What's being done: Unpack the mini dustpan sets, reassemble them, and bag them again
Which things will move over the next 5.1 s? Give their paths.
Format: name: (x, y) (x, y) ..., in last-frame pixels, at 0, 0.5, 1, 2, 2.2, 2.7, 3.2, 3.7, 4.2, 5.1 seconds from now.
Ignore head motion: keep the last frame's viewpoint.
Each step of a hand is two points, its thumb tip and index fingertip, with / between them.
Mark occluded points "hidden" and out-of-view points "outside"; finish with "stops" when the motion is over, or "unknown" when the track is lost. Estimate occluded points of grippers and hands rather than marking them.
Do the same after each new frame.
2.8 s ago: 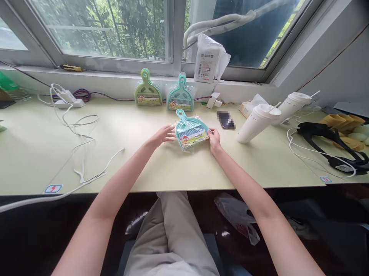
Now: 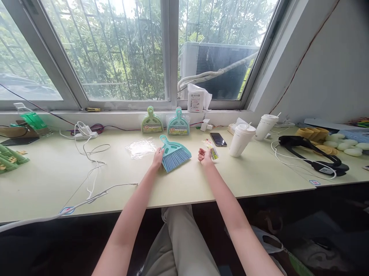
teal mini dustpan: (174, 152) (176, 154) (171, 155) (171, 161) (186, 164) (189, 161) (188, 159) (183, 170) (187, 162) (162, 145)
teal mini brush with blue bristles: (174, 155) (177, 157) (194, 151) (194, 160) (187, 163) (189, 162) (189, 161) (183, 172) (187, 164) (164, 146)
colorful paper label: (212, 150) (213, 156) (213, 156) (213, 156) (213, 156) (213, 156) (213, 156) (213, 156) (213, 156) (180, 153)
left hand: (163, 148)/(166, 150) (169, 149)/(171, 152) (161, 147)/(163, 150) (161, 155)/(159, 159) (176, 158)/(173, 164) (170, 158)/(176, 157) (170, 159)/(174, 160) (175, 158)/(172, 147) (182, 156)/(185, 155) (161, 149)/(159, 145)
right hand: (212, 148)/(200, 148) (190, 147)/(187, 149) (196, 142)/(191, 146) (190, 153)/(192, 153) (183, 156)/(184, 156) (181, 158)/(182, 158) (181, 158)/(182, 158) (178, 159)/(180, 157) (185, 150)/(188, 148) (180, 157)/(180, 154)

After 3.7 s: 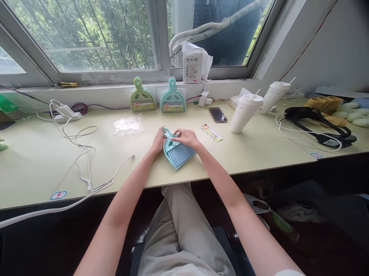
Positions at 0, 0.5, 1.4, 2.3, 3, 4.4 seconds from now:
teal mini dustpan: (178, 150) (182, 141) (153, 124) (162, 123) (167, 125) (170, 134)
teal mini brush with blue bristles: (178, 152) (181, 144) (155, 125) (162, 123) (167, 125) (170, 134)
colorful paper label: (212, 133) (212, 133) (174, 132) (168, 125) (171, 129) (175, 135)
clear plastic bag: (128, 125) (128, 125) (128, 125) (128, 125) (128, 125) (138, 136)
left hand: (169, 137)/(165, 126) (176, 135)/(179, 133) (152, 128)/(150, 124) (160, 129)/(155, 121) (164, 132)/(159, 121) (149, 138)/(146, 135)
right hand: (172, 138)/(174, 136) (179, 128)/(182, 126) (175, 137)/(175, 133) (167, 135)/(169, 124) unknown

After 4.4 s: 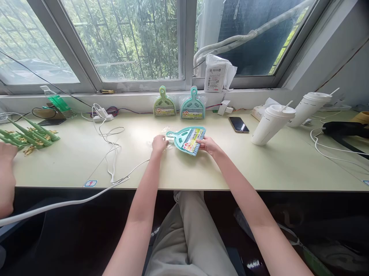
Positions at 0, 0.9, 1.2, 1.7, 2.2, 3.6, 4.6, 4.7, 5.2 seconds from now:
teal mini dustpan: (189, 140) (193, 137) (187, 140) (192, 130) (192, 124) (198, 122) (197, 128) (197, 128) (193, 126)
teal mini brush with blue bristles: (189, 140) (193, 137) (187, 140) (192, 130) (193, 125) (198, 123) (198, 129) (197, 129) (195, 127)
colorful paper label: (194, 141) (198, 138) (193, 141) (195, 135) (197, 131) (201, 129) (201, 137) (200, 136) (198, 133)
clear plastic bag: (160, 138) (164, 133) (171, 128) (174, 118) (189, 115) (197, 120) (197, 127) (197, 126) (194, 126)
left hand: (169, 141)/(166, 138) (167, 135)/(168, 136) (174, 133)/(175, 134) (180, 131)/(179, 125) (184, 130)/(188, 129) (195, 138)/(198, 134) (193, 139)/(194, 134) (193, 138)/(194, 134) (192, 139)/(198, 138)
right hand: (196, 141)/(195, 138) (199, 139)/(199, 135) (193, 141)/(194, 137) (194, 135)/(196, 132) (198, 132)/(199, 131) (201, 132)/(202, 129) (214, 127)/(205, 131) (215, 127)/(205, 131) (200, 131)/(200, 131)

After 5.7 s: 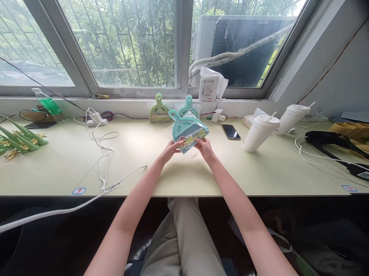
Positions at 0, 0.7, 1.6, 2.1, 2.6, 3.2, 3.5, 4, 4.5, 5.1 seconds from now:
teal mini dustpan: (187, 131) (186, 133) (187, 132) (187, 132) (176, 129) (182, 138) (184, 139) (184, 134) (158, 125) (158, 112)
teal mini brush with blue bristles: (188, 132) (187, 133) (187, 133) (187, 133) (177, 130) (182, 139) (184, 140) (184, 136) (158, 126) (158, 114)
colorful paper label: (191, 140) (190, 141) (191, 141) (190, 141) (179, 137) (183, 144) (186, 147) (184, 142) (159, 132) (158, 119)
clear plastic bag: (188, 133) (187, 135) (187, 135) (187, 135) (177, 131) (181, 140) (184, 141) (184, 137) (158, 125) (158, 113)
left hand: (184, 142)/(186, 139) (182, 145)/(183, 141) (183, 144)/(184, 140) (182, 144)/(184, 140) (170, 139)/(173, 137) (173, 146)/(175, 146) (177, 151)/(181, 150) (176, 145)/(176, 142) (151, 134)/(150, 132) (152, 122)/(147, 120)
right hand: (195, 138)/(195, 136) (192, 139)/(193, 139) (194, 139)/(193, 138) (193, 139)/(192, 139) (202, 140)/(203, 133) (197, 138)/(197, 138) (197, 141)/(199, 136) (198, 139)/(200, 134) (173, 132)/(171, 128) (167, 122)/(171, 113)

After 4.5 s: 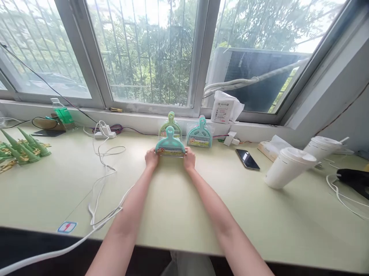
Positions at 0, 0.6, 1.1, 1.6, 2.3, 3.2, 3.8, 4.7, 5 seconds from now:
teal mini dustpan: (170, 145) (169, 130) stops
teal mini brush with blue bristles: (170, 146) (169, 132) stops
colorful paper label: (170, 153) (169, 137) stops
clear plastic bag: (170, 146) (169, 131) stops
teal mini dustpan: (199, 136) (199, 136) (199, 136) (200, 135) (192, 165) (198, 160) (208, 156) (186, 157) (199, 165)
teal mini brush with blue bristles: (199, 137) (199, 137) (199, 137) (199, 138) (193, 167) (198, 161) (208, 157) (187, 160) (199, 170)
colorful paper label: (199, 143) (199, 143) (199, 143) (198, 143) (196, 179) (208, 173) (218, 168) (227, 168) (247, 170)
clear plastic bag: (199, 136) (199, 136) (199, 136) (199, 136) (193, 168) (196, 162) (158, 153) (154, 155) (154, 155)
left hand: (161, 153)/(160, 151) (162, 139)/(157, 136) (160, 140)/(154, 135) (159, 150)/(159, 148) (189, 164)/(185, 157) (185, 160)/(186, 160) (161, 155)/(153, 149) (176, 155)/(177, 153) (193, 159)/(196, 160)
right hand: (185, 154)/(183, 149) (178, 140)/(183, 131) (200, 139)/(203, 133) (209, 150)/(210, 148) (208, 168)/(205, 164) (208, 164)/(213, 160) (216, 163)/(220, 160) (236, 163)/(225, 160) (218, 162)/(214, 159)

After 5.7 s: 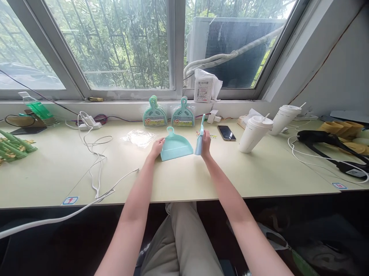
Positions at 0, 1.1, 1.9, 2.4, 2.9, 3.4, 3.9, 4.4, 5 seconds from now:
teal mini dustpan: (175, 146) (195, 151) (194, 152) (194, 152) (188, 143) (169, 136) (170, 138) (176, 137) (179, 136)
teal mini brush with blue bristles: (200, 140) (195, 151) (194, 153) (195, 154) (189, 147) (170, 139) (172, 140) (176, 137) (180, 136)
colorful paper label: (211, 136) (211, 136) (211, 136) (211, 136) (211, 136) (194, 139) (194, 137) (180, 140) (183, 141)
left hand: (166, 140)/(169, 140) (183, 148)/(182, 152) (175, 147)/(181, 149) (175, 148)/(180, 149) (188, 147)/(189, 138) (164, 138)/(163, 134) (166, 139)/(164, 134) (174, 141)/(171, 134) (175, 141)/(172, 132)
right hand: (203, 131)/(195, 134) (189, 147)/(191, 147) (186, 149)/(187, 149) (186, 149)/(187, 149) (190, 137)/(188, 136) (196, 139)/(196, 141) (194, 136)/(194, 135) (174, 145)/(174, 136) (186, 140)/(186, 138)

